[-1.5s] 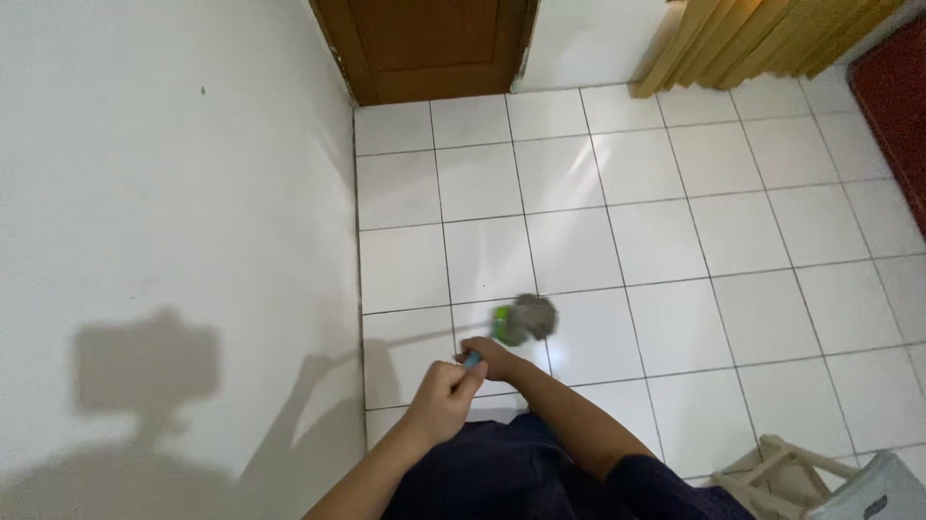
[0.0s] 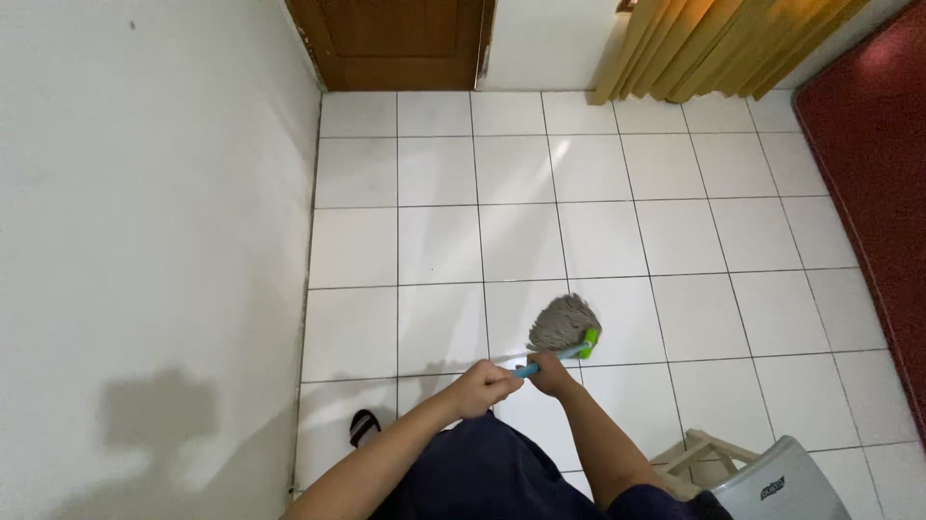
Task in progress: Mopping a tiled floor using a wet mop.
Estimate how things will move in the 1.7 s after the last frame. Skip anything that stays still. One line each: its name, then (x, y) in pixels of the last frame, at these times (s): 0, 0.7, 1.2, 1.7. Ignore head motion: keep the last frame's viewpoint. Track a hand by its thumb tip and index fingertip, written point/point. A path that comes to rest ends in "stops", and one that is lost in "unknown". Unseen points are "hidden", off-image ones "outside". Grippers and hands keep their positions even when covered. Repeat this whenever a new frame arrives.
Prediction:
gray string mop with blue handle: (577, 347) (351, 364) (295, 396) (501, 368)
left hand: (520, 386)/(489, 403) (365, 428)/(320, 464) (362, 443)/(320, 476) (505, 416)/(469, 432)
right hand: (522, 373)/(528, 372) (346, 392)/(339, 383) (318, 443)/(343, 422) (485, 400)/(475, 394)

